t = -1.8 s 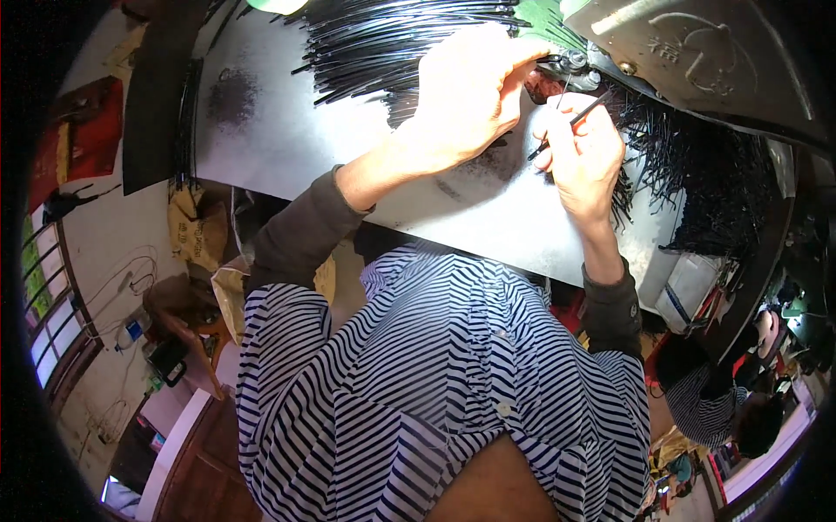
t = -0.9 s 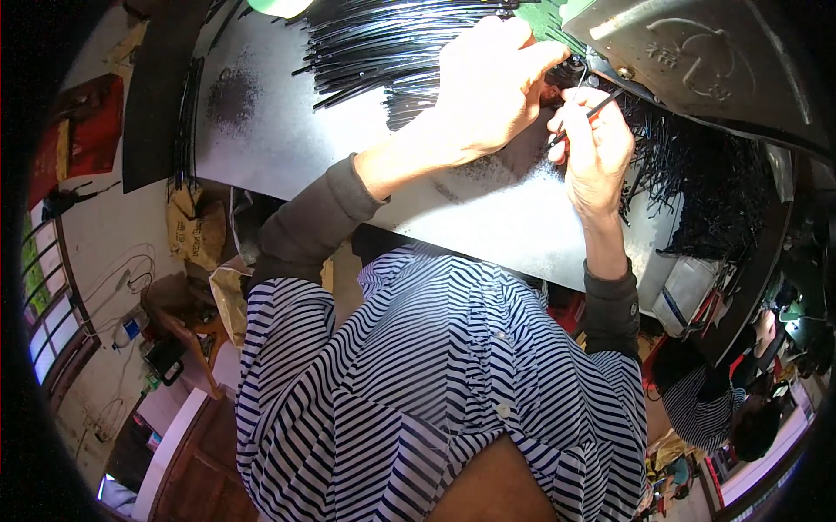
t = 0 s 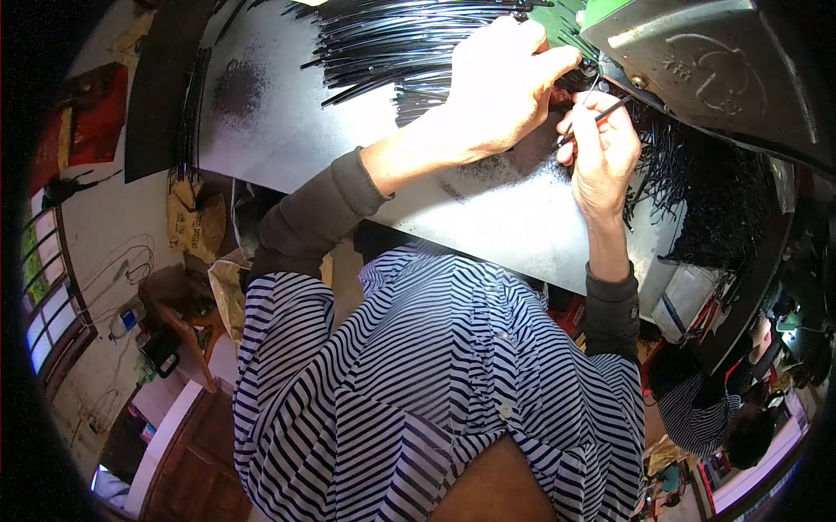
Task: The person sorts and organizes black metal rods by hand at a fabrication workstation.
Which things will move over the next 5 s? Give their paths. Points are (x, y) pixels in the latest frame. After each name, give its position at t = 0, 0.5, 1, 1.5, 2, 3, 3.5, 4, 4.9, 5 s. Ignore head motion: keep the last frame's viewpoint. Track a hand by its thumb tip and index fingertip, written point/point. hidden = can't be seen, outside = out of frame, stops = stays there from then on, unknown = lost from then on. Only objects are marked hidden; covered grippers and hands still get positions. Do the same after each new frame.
black folding metal rib: (583, 65) (586, 73) (513, 88) (544, 87) (562, 74) (562, 51) (613, 74) (571, 189) (492, 171) (496, 174)
short black rod with hooked wire: (596, 120) (599, 120) (531, 103) (585, 104) (599, 104) (608, 87) (590, 159) (568, 225) hidden hidden
left hand: (555, 82)/(572, 59) (551, 98)/(576, 62) (486, 94)/(482, 121) (460, 61)/(489, 77) (507, 46)/(527, 56) (523, 20)/(541, 25) (538, 31)/(555, 33) (505, 107)/(527, 109) (514, 109)/(520, 111) (522, 111)/(527, 115)
right hand: (578, 106)/(574, 100) (581, 109)/(570, 105) (566, 95)/(541, 90) (639, 124)/(613, 100) (641, 128)/(619, 104) (648, 106)/(620, 94) (669, 117)/(647, 96) (699, 229)/(697, 213) (687, 213)/(699, 208) (694, 220)/(706, 213)

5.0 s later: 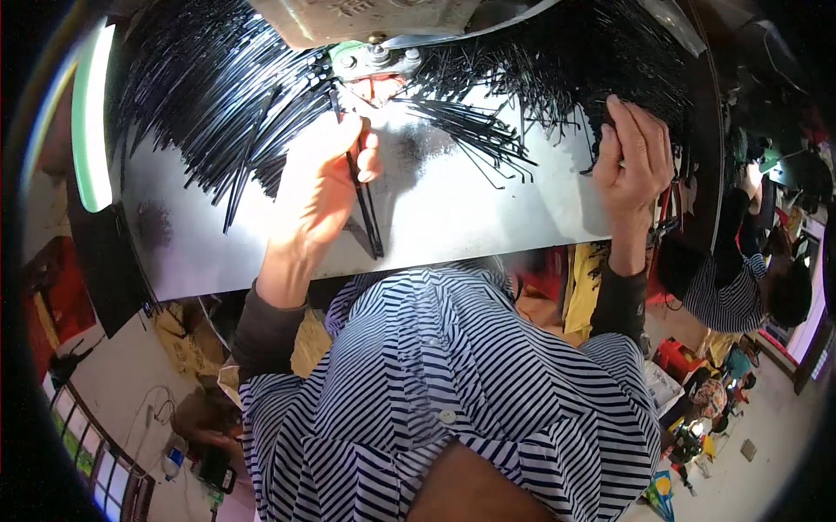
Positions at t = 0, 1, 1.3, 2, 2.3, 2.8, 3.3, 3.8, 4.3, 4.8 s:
black folding metal rib: (359, 189) (357, 166) (350, 155) (354, 173) (349, 170) (338, 165) (335, 163) (341, 163) (367, 152) (373, 139)
thin black tipped rod: hidden (481, 178) (466, 161) (459, 160) (453, 154) (446, 144) (471, 136) (475, 136) (428, 174) (433, 164)
left hand: (349, 124)/(361, 122) (373, 93)/(386, 95) (376, 80)/(383, 88) (391, 88)/(389, 58) (386, 81)/(390, 56) (389, 68)/(390, 48) (379, 67)/(389, 54) (379, 70)/(384, 68) (400, 74)/(380, 76) (399, 50)/(395, 42)
right hand: (587, 118)/(591, 103) (402, 90)/(396, 90) (407, 80)/(409, 91) (405, 73)/(401, 87) (410, 63)/(398, 81) (412, 53)/(397, 67) (414, 44)/(415, 72) (411, 41)/(415, 73) (404, 104)/(405, 149) (407, 81)/(405, 125)

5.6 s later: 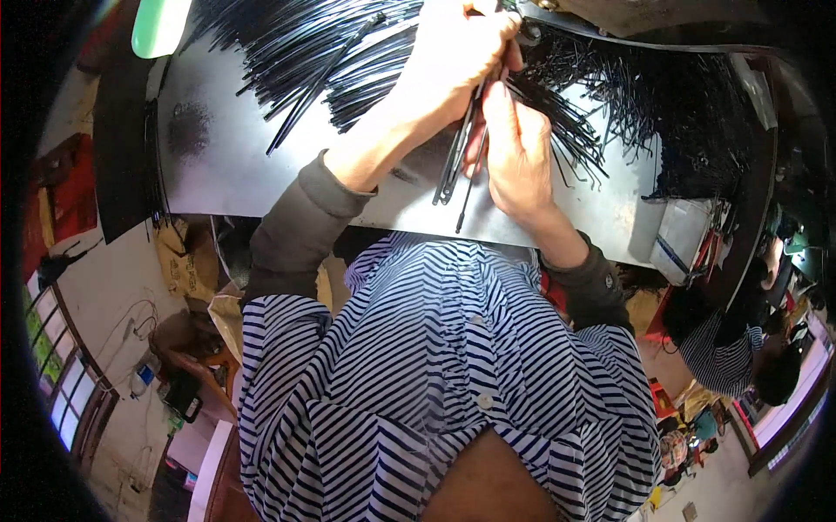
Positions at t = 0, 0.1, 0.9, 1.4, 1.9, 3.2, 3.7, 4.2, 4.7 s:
black folding metal rib: (468, 120) (427, 127) (160, 135) stops
black metal rib: hidden hidden (433, 143) (427, 133) (423, 144) (465, 170) (428, 143) (422, 147) (494, 37)
short bent black wire: hidden hidden hidden hidden (589, 120) (478, 173) (546, 107) (521, 118) (508, 67)
left hand: (511, 19)/(509, 33) (458, 7)/(459, 13) (422, 159)/(420, 148) (422, 148)/(415, 135) (416, 147)/(411, 141) (459, 167)/(461, 150) (413, 156)/(421, 140) (413, 156)/(417, 141) (481, 57)/(488, 31)
right hand: (485, 95)/(467, 134) (479, 126)/(472, 137) (577, 123)/(577, 111) (577, 144)/(580, 137) (590, 133)/(586, 118) (486, 185)/(479, 171) (552, 119)/(547, 108) (528, 141)/(521, 125) (509, 92)/(505, 77)

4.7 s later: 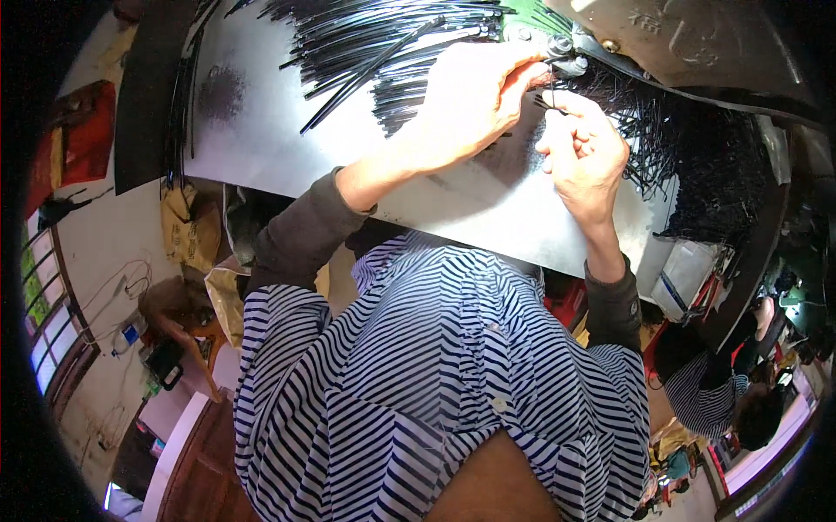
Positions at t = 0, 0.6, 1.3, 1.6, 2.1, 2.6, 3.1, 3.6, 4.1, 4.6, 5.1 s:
black folding metal rib: (367, 72) (367, 72) (367, 72) (367, 72) (352, 79) (544, 49) (545, 45) (561, 46) (561, 44) (510, 73) (501, 78)
black metal rib: (546, 60) (548, 56) (562, 48) hidden hidden hidden hidden hidden hidden hidden hidden
short bent black wire: (554, 91) (560, 82) (572, 57) (572, 59) hidden hidden hidden hidden hidden hidden hidden
short black rod with hooked wire: hidden hidden hidden hidden (518, 147) (572, 144) (576, 105) (582, 99) (580, 97) (534, 104) (527, 94)
left hand: (532, 77)/(542, 54) (531, 73)/(543, 50) (542, 75)/(549, 58) (551, 99)/(554, 78) (432, 22)/(424, 7) (516, 64)/(542, 46) (532, 59)/(545, 39) (545, 65)/(547, 48) (541, 72)/(545, 38) (493, 93)/(492, 110) (468, 97)/(470, 115)
right hand: (551, 115)/(549, 100) (557, 107)/(555, 90) (576, 73)/(557, 62) (579, 71)/(559, 64) (537, 136)/(533, 135) (553, 152)/(555, 151) (554, 93)/(549, 90) (562, 87)/(556, 86) (559, 87)/(554, 86) (577, 86)/(549, 85) (560, 86)/(532, 77)

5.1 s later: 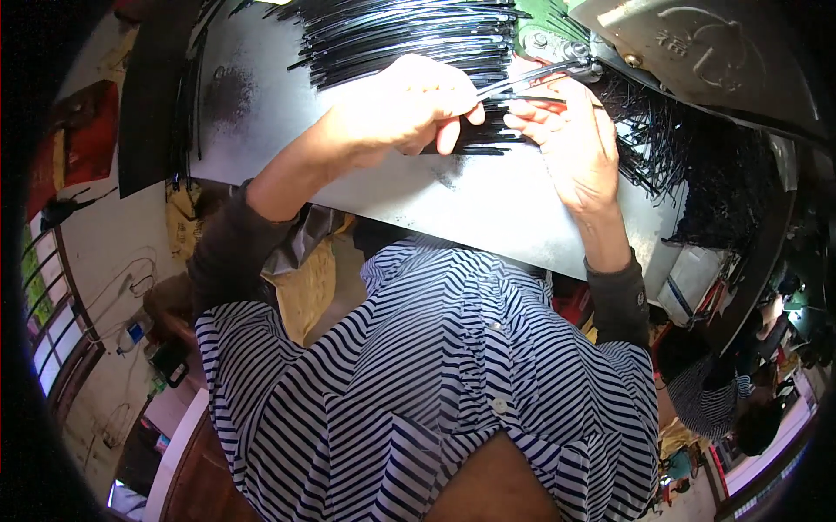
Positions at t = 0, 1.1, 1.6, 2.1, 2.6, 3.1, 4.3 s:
black folding metal rib: (512, 82) (553, 96) (566, 36) (558, 37) (557, 33) (573, 43) (533, 178)
short black rod with hooked wire: (538, 99) (575, 108) (597, 91) (619, 74) (622, 74) hidden (523, 217)
left hand: (479, 103)/(481, 120) (532, 106)/(523, 116) (520, 24)/(536, 31) (512, 18)/(526, 18) (518, 16)/(529, 16) (484, 28)/(521, 19) (536, 89)/(548, 99)
right hand: (572, 91)/(543, 81) (618, 109)/(591, 96) (656, 89)/(634, 66) (650, 87)/(624, 76) (649, 85)/(624, 77) (669, 90)/(639, 69) (632, 145)/(636, 131)

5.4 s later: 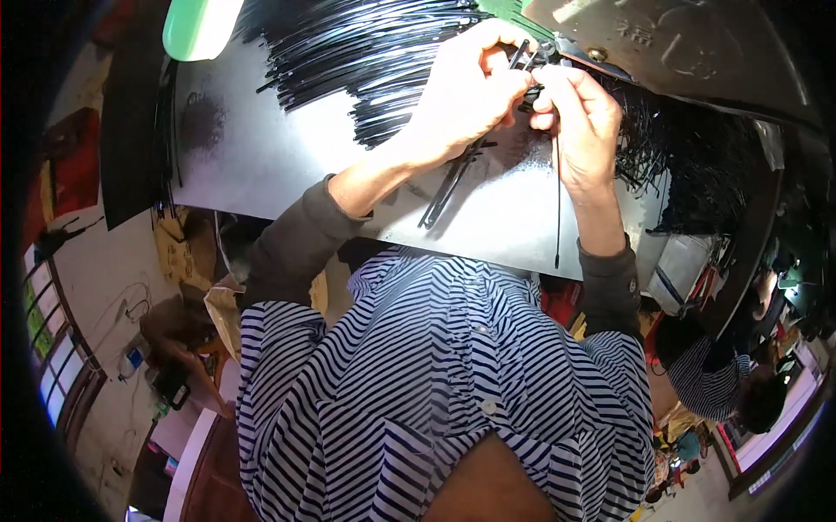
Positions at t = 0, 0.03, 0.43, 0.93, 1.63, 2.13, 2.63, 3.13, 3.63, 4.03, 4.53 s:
black folding metal rib: (468, 154) (465, 154) (471, 144) (469, 135) (500, 129) (493, 127) (497, 151) (315, 122) (191, 127) stops
thin black tipped rod: (559, 180) (557, 180) (563, 168) (572, 174) (522, 178) (519, 170) (509, 188) hidden hidden hidden hidden
black metal rib: hidden hidden hidden hidden hidden hidden hidden (429, 160) (445, 159) (446, 162) (455, 196)
left hand: (528, 75)/(530, 56) (530, 73)/(533, 55) (541, 66)/(546, 51) (532, 62)/(537, 60) (553, 56)/(529, 40) (543, 51)/(536, 40) (547, 50)/(545, 56) (279, 62)/(264, 38) (435, 166)/(438, 157) (438, 172)/(443, 159) (453, 198)/(451, 177)
right hand: (549, 74)/(537, 72) (550, 73)/(538, 71) (561, 68)/(547, 63) (557, 68)/(537, 102) (536, 93)/(504, 136) (528, 96)/(503, 135) (527, 107)/(498, 144) (586, 106)/(576, 92) (558, 153)/(564, 142) (534, 167)/(532, 156) (547, 159)/(545, 147)

